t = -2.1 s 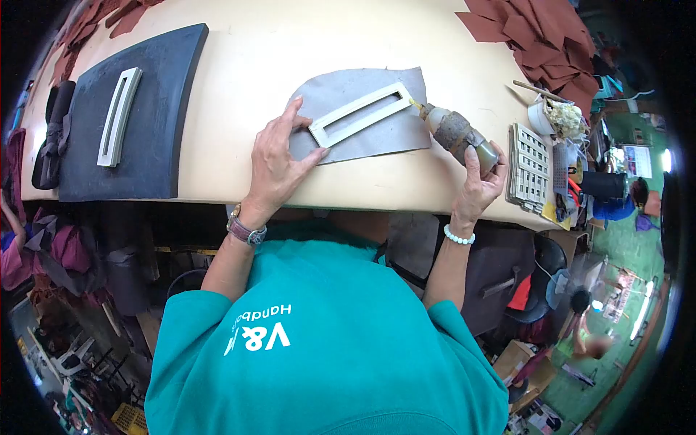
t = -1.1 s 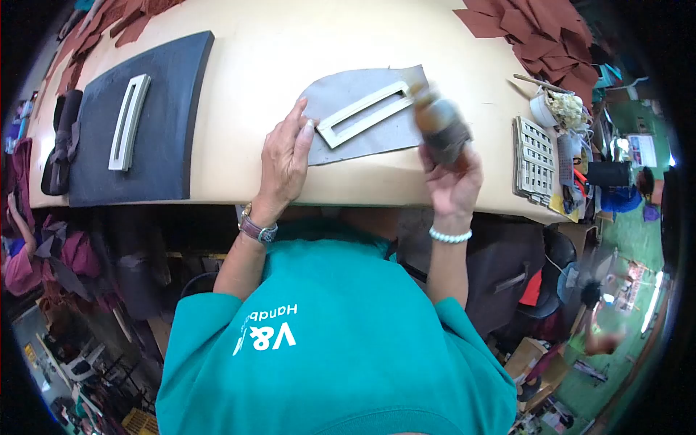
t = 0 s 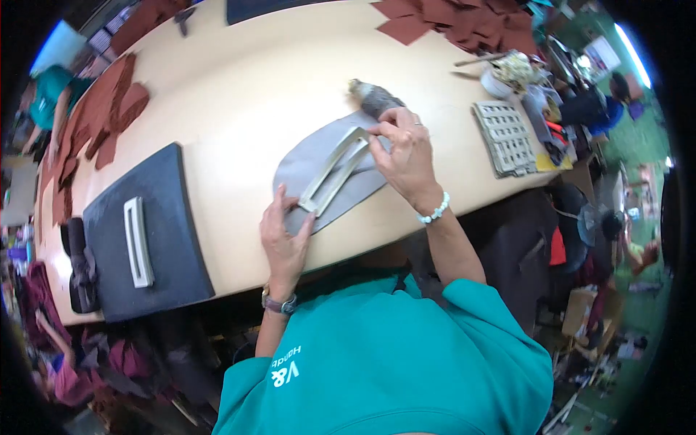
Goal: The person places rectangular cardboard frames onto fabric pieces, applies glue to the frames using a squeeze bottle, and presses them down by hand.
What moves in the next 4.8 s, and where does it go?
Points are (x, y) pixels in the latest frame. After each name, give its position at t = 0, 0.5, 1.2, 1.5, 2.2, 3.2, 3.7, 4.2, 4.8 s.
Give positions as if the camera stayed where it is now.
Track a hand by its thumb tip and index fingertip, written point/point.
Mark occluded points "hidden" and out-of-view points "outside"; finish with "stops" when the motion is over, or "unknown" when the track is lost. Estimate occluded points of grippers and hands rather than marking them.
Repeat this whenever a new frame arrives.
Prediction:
glue squeeze bottle with yellow nozzle: (377, 101) (377, 101) (377, 101) (377, 101) (422, 119) (410, 132) (408, 134) (369, 183) (427, 143)
slotted rectangular cardboard frame: (333, 170) (511, 144) (516, 161) stops
right hand: (373, 138)/(372, 129) (539, 137)/(535, 135) (539, 151)/(540, 151) (503, 122)/(503, 115) (435, 130)/(447, 112) (411, 147)/(429, 117) (409, 153)/(425, 120) (378, 206)/(389, 170) (436, 158)/(454, 134)

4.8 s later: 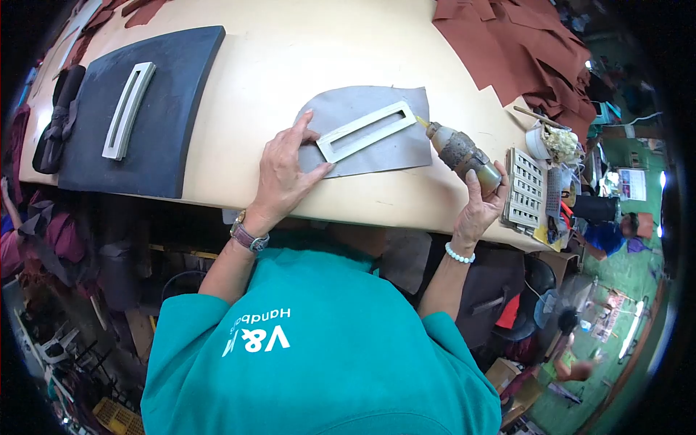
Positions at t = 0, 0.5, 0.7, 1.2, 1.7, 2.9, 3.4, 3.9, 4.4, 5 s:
glue squeeze bottle with yellow nozzle: (463, 156) (450, 158) (427, 170) (411, 166) (422, 92) (430, 93) stops
slotted rectangular cardboard frame: (367, 132) (367, 132) (367, 132) (367, 132) (367, 132) (366, 128) (497, 129) (542, 203) (537, 200) (542, 194)
left hand: (326, 165)/(311, 110) (326, 164)/(312, 111) (326, 157)/(310, 113) (307, 141)/(307, 117) (320, 157)/(311, 114) (320, 159)/(315, 117) (320, 159)/(313, 118) (320, 157)/(312, 119) (320, 157)/(311, 119) (326, 166)/(314, 117)
right hand: (469, 172)/(495, 162) (455, 175)/(481, 161) (433, 188)/(461, 170) (443, 181)/(440, 155) (435, 106)/(452, 95) (414, 115)/(415, 108) (536, 166)/(536, 159) (542, 230)/(546, 230) (545, 229)/(544, 227) (436, 110)/(464, 94)

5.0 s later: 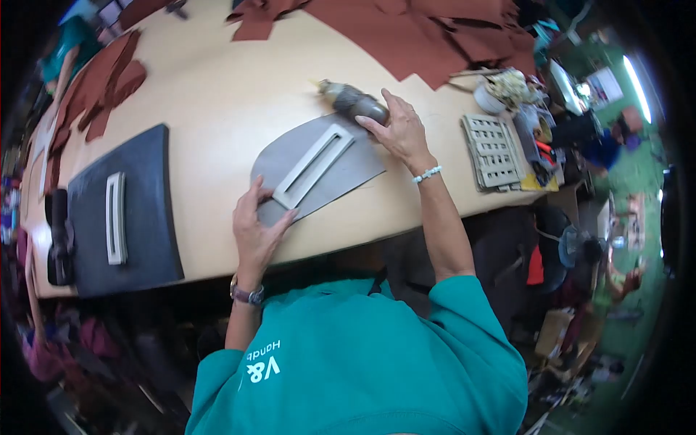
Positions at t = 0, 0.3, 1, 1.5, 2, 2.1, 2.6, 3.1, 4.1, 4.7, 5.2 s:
glue squeeze bottle with yellow nozzle: (355, 103) (378, 109) (385, 140) (383, 138) (380, 139) (379, 141) (340, 186) (390, 155) (402, 151) stops
right hand: (367, 119)/(387, 91) (382, 118)/(407, 95) (390, 148)/(413, 126) (388, 152)/(407, 123) (386, 158)/(398, 126) (385, 160)/(397, 129) (354, 207)/(359, 179) (423, 164)/(406, 148) (414, 163)/(434, 141) (414, 162)/(431, 142) (416, 159)/(428, 141)

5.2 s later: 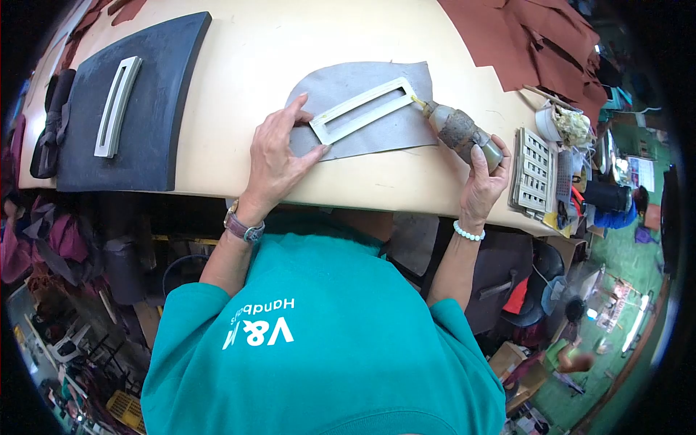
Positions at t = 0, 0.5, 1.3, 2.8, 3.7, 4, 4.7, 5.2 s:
glue squeeze bottle with yellow nozzle: (462, 134) (463, 133) (459, 135) (458, 107) stops
slotted rectangular cardboard frame: (362, 110) (362, 110) (362, 110) (360, 109) (522, 117) (550, 179) (541, 177) (541, 173)
right hand: (476, 148)/(491, 137) (474, 147)/(491, 136) (470, 150)/(487, 138) (408, 90)/(416, 87) (539, 168)/(541, 162) (543, 211)/(548, 209) (540, 206)/(542, 205) (451, 124)/(483, 115)

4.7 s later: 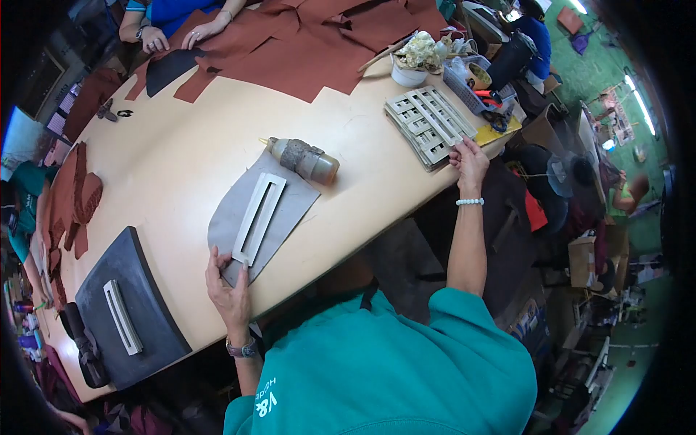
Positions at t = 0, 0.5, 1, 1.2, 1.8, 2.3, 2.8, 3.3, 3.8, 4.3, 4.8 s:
glue squeeze bottle with yellow nozzle: (303, 160) (300, 159) (306, 169) (302, 166) (297, 168) (288, 191) (271, 242) (326, 168) (314, 195) (286, 248) (285, 148)
left hand: (242, 267)/(214, 246) (248, 268)/(212, 247) (247, 268)/(207, 246) (247, 268)/(208, 245) (246, 268)/(209, 246) (246, 268)/(209, 245) (248, 268)/(203, 247) (248, 266)/(203, 246) (245, 265)/(203, 247) (222, 268)/(204, 248) (228, 269)/(205, 248)
right hand: (457, 141)/(460, 136) (311, 175)/(331, 139) (329, 164)/(335, 141) (319, 165)/(332, 139) (314, 169)/(324, 138) (305, 194)/(312, 160) (291, 240)/(289, 205) (342, 173)/(353, 146) (330, 199)/(337, 170) (306, 248)/(302, 217) (288, 167)/(302, 131)

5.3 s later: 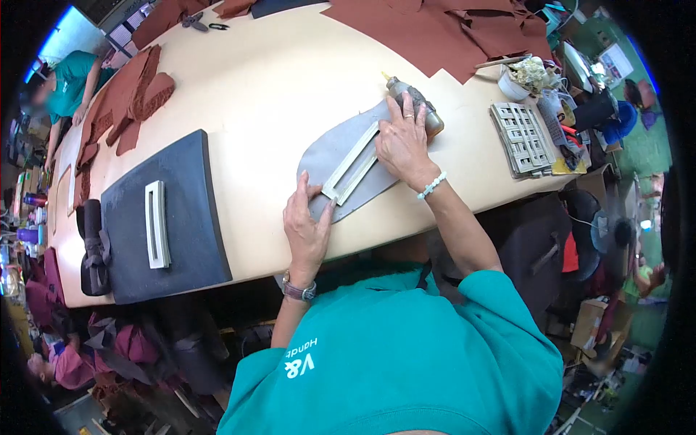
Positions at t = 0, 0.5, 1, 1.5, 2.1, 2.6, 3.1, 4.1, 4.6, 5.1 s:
glue squeeze bottle with yellow nozzle: (415, 105) (415, 105) (415, 105) (415, 105) (415, 105) (415, 105) (431, 108) (424, 129) (406, 154) (392, 170)
slotted rectangular cardboard frame: (353, 163) (355, 163) (360, 159) (524, 130) (515, 136) stops
right hand: (381, 135)/(388, 128) (383, 137)/(390, 130) (403, 129)/(404, 125) (536, 167)/(541, 161) (529, 164)/(532, 161) (521, 141)/(527, 134) (441, 119)/(460, 100) (434, 140)/(452, 113) (419, 169)/(431, 135) (425, 174)/(424, 144)

